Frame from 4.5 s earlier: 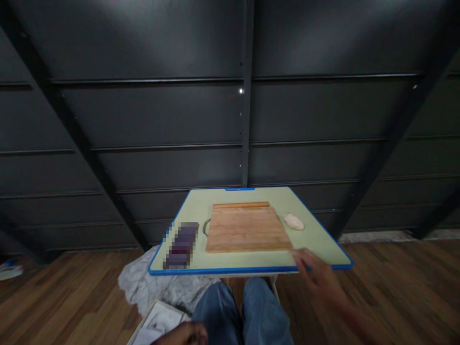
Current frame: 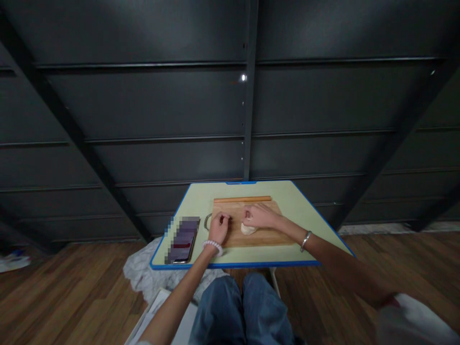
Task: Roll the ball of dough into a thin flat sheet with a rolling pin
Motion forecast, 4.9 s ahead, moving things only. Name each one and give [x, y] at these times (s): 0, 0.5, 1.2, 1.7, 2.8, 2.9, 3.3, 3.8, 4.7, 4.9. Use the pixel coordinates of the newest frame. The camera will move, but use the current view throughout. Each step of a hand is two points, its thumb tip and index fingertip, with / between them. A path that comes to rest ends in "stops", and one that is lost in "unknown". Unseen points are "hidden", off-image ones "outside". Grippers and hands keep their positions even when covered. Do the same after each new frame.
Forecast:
pale ball of dough: [249, 227] [250, 230] [245, 215] [244, 219] [250, 228] [248, 227] [246, 223] [244, 225] [263, 216] [249, 216]
right hand: [244, 219]/[243, 218] [237, 233]/[240, 237] [251, 200]/[242, 206] [239, 209]/[234, 208] [233, 216]/[226, 216] [229, 216]/[222, 215] [228, 208]/[225, 207] [239, 228]/[236, 223] [258, 206]/[262, 206] [247, 209]/[249, 206]

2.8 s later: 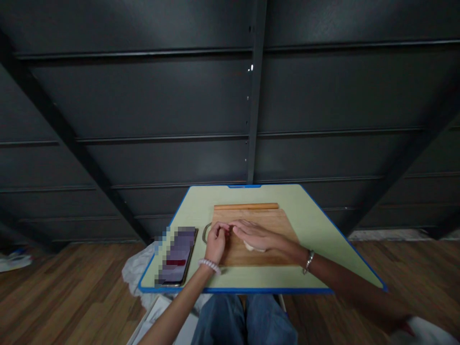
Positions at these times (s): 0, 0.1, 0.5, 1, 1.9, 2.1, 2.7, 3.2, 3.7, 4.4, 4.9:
pale ball of dough: [254, 244] [252, 242] [250, 237] [248, 239] [269, 228] [253, 229] [253, 244] [251, 237] [249, 228] [249, 247] [253, 227]
right hand: [235, 230]/[226, 228] [230, 229]/[222, 227] [229, 219]/[226, 217] [242, 243]/[237, 237] [264, 217]/[268, 216] [250, 221]/[253, 217] [241, 238]/[240, 243] [236, 238]/[245, 242] [256, 219]/[247, 218] [241, 260]/[232, 244] [247, 218]/[246, 219]

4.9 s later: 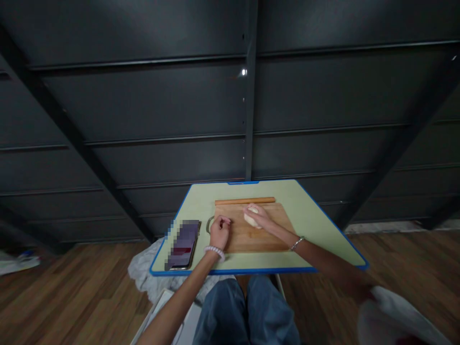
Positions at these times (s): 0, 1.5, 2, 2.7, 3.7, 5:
pale ball of dough: [252, 218] [250, 227] [251, 218] [257, 224] hidden [253, 231]
left hand: [225, 224]/[229, 223] [226, 224]/[230, 224] [236, 217]/[240, 216] [263, 213]/[264, 208] [272, 221]/[263, 227] [257, 219]/[254, 220]
right hand: [246, 209]/[246, 211] [240, 208]/[246, 222] [255, 210]/[248, 205] [271, 211]/[270, 209] [275, 211]/[272, 212] [276, 212]/[273, 214]

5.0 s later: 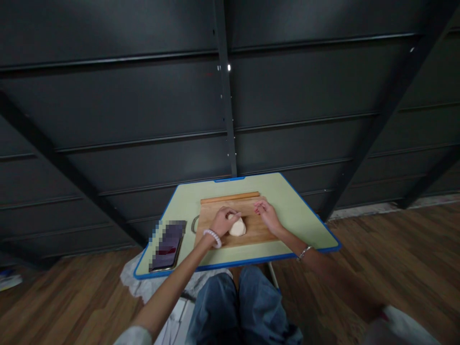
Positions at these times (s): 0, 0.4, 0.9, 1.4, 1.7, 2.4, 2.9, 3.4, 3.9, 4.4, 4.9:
pale ball of dough: [236, 225] [240, 226] [237, 222] [247, 222] [249, 224] [234, 219] [239, 222] [244, 225] [236, 219] [235, 220] [248, 218]
left hand: [240, 213]/[238, 215] [251, 231]/[244, 223] [244, 209]/[244, 198] [256, 220]/[255, 223] [259, 224]/[251, 229] [237, 214]/[232, 211] [251, 215]/[255, 212] [251, 209]/[247, 220] [234, 206]/[240, 206] [239, 212]/[241, 205] [252, 207]/[254, 203]

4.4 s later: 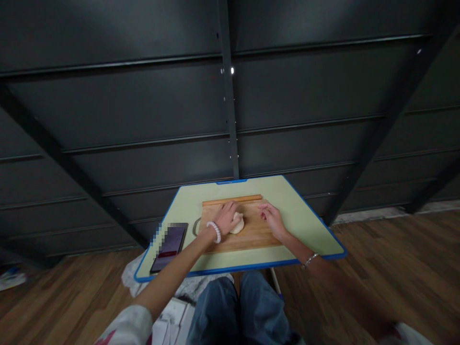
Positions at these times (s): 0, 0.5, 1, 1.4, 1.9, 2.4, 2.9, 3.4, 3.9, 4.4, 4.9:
pale ball of dough: [236, 223] [250, 222] [242, 224] [248, 237] [247, 223] [242, 238] [251, 228] [231, 221] [240, 216] [240, 220] [237, 223]
left hand: [241, 215]/[243, 208] [254, 210]/[257, 207] [245, 217]/[248, 209] [253, 245]/[255, 224] [251, 210]/[247, 197] [242, 244]/[248, 225] [261, 230]/[259, 211] [231, 218]/[235, 212] [249, 215]/[246, 218] [251, 208]/[249, 204] [243, 212]/[243, 212]

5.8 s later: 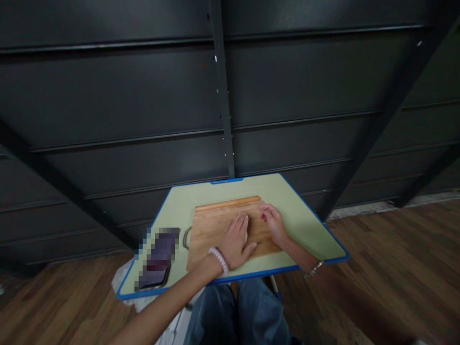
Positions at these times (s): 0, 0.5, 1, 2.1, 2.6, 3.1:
pale ball of dough: [244, 237] [232, 220] [236, 229] [232, 228] stops
left hand: [256, 245]/[250, 220] [235, 214]/[235, 202] [243, 234]/[241, 211] outside outside unknown

